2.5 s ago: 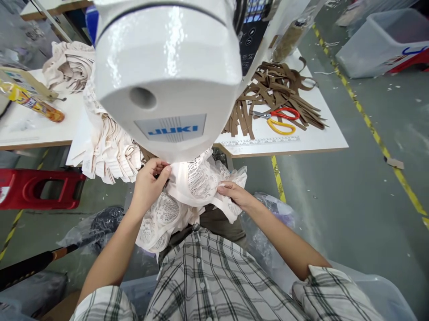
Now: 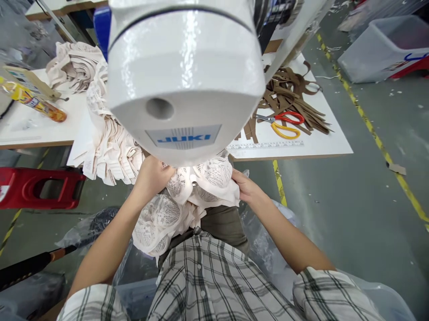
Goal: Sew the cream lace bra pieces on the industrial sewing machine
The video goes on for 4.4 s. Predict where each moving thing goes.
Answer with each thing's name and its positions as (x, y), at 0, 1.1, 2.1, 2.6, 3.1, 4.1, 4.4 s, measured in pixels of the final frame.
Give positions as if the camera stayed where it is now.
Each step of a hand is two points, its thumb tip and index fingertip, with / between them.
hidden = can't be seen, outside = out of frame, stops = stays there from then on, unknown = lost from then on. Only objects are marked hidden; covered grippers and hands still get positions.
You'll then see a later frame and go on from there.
cream lace bra: (200, 180) (197, 186) (200, 188) (204, 186) (212, 189) (235, 182) (235, 182)
cream lace bra: hidden hidden (154, 225) (154, 225) (163, 222) (212, 245) (224, 247)
right hand: (224, 172)/(217, 168) (194, 168)/(213, 176) (212, 177)/(221, 186) (232, 181)/(230, 186) (234, 186)/(235, 173) (221, 253)/(242, 256) (225, 242)/(217, 203)

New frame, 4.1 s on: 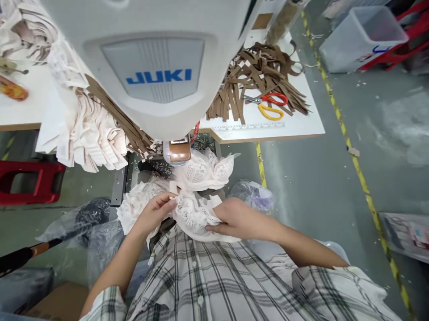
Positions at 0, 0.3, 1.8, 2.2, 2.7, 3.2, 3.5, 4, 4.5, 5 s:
cream lace bra: (198, 217) (209, 214) (183, 165) (195, 162) (195, 182) (181, 158) (182, 159) (182, 159) (186, 159) (199, 173)
left hand: (176, 200)/(175, 207) (205, 197)/(193, 209) (160, 147)/(155, 152) (163, 161)/(164, 151) (190, 183)/(175, 190) (165, 144)/(157, 146) (163, 142)/(158, 139) (158, 139)/(150, 142) (156, 140)/(156, 136) (199, 197)/(202, 170)
right hand: (207, 227)/(226, 227) (211, 215)/(203, 182) (202, 176)/(203, 184) (221, 173)/(218, 181) (201, 183)/(196, 186) (185, 148)/(193, 151) (185, 145)/(191, 146) (203, 140)/(193, 134) (208, 155)/(203, 152) (218, 179)/(217, 177)

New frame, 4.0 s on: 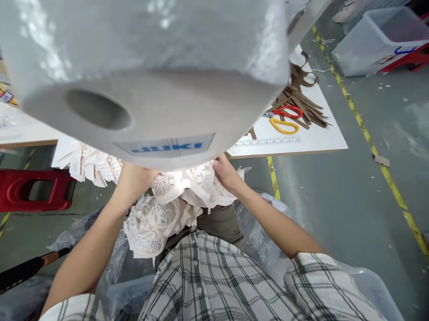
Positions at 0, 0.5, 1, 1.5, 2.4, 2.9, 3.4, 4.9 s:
cream lace bra: (191, 185) (195, 183) (207, 218) (188, 193) (193, 191) (195, 189) (217, 187) (233, 184)
cream lace bra: hidden hidden hidden hidden hidden (147, 234) (147, 234) (213, 243)
left hand: (166, 162)/(158, 166) (164, 164)/(164, 158) (209, 236)/(213, 212) (171, 171)/(160, 180) (159, 181)/(152, 170) (202, 203)/(189, 186) (195, 198)/(198, 185) (197, 226)/(198, 226)
right hand: (212, 163)/(202, 152) (217, 175)/(213, 171) (231, 213)/(229, 207) (190, 174)/(206, 183) (201, 173)/(215, 181) (211, 180)/(220, 190) (265, 182)/(266, 188) (224, 258)/(237, 258)

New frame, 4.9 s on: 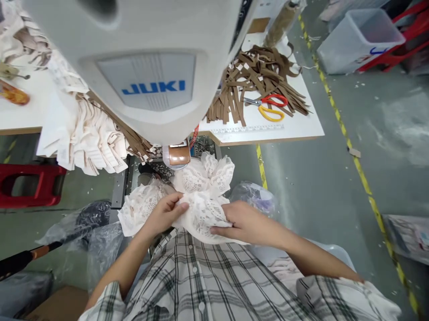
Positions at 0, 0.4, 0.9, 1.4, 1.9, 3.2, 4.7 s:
cream lace bra: (202, 217) (198, 199) (187, 169) (182, 168) (186, 171) (181, 162) (196, 161)
left hand: (188, 204)/(189, 206) (196, 186)/(184, 199) (164, 152)/(146, 163) (157, 152)/(144, 158) (157, 150)/(154, 155) (163, 148)/(154, 150) (180, 187)/(184, 170)
right hand: (212, 229)/(224, 230) (194, 190)/(200, 194) (181, 151)/(192, 159) (193, 179)/(181, 166) (207, 180)/(206, 185) (183, 150)/(197, 153) (223, 161)/(220, 162)

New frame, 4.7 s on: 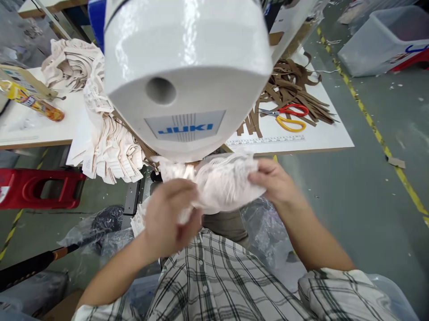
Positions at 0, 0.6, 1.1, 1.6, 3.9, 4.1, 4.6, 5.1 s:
cream lace bra: (216, 183) (197, 186) (198, 185) (200, 184) (228, 177) stops
cream lace bra: hidden hidden hidden (153, 222) (224, 228) (217, 238) (199, 186) (198, 183)
left hand: (198, 203)/(203, 189) (177, 166)/(162, 176) (171, 165)/(169, 170) (205, 208)/(188, 186) (212, 219)/(195, 222) (219, 214)/(206, 225) (182, 167)/(166, 179) (176, 166)/(159, 174)
right hand: (240, 178)/(236, 178) (194, 163)/(219, 170) (200, 164)/(215, 172) (217, 172)/(226, 182) (243, 240)/(233, 214) (220, 233)/(210, 209) (198, 168)/(213, 177) (197, 162)/(206, 172)

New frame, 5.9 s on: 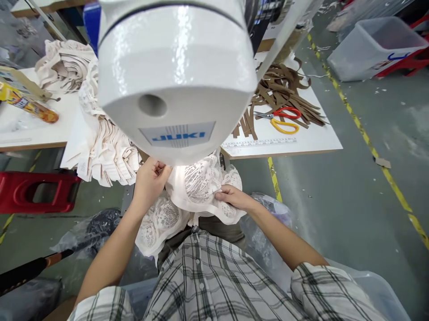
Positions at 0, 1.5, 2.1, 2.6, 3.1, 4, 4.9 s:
cream lace bra: (199, 184) (194, 183) (193, 181) (196, 179) (212, 185) (193, 185) (198, 185)
left hand: (169, 167)/(165, 172) (174, 166)/(164, 169) (174, 162)/(167, 162) (172, 162)/(171, 160) (200, 210)/(200, 193) (174, 171)/(157, 179) unknown
right hand: (215, 195)/(213, 201) (196, 167)/(205, 170) (208, 164)/(203, 152) (221, 168)/(215, 166) (237, 189)/(235, 187) (191, 166)/(208, 172) (220, 178)/(226, 188)

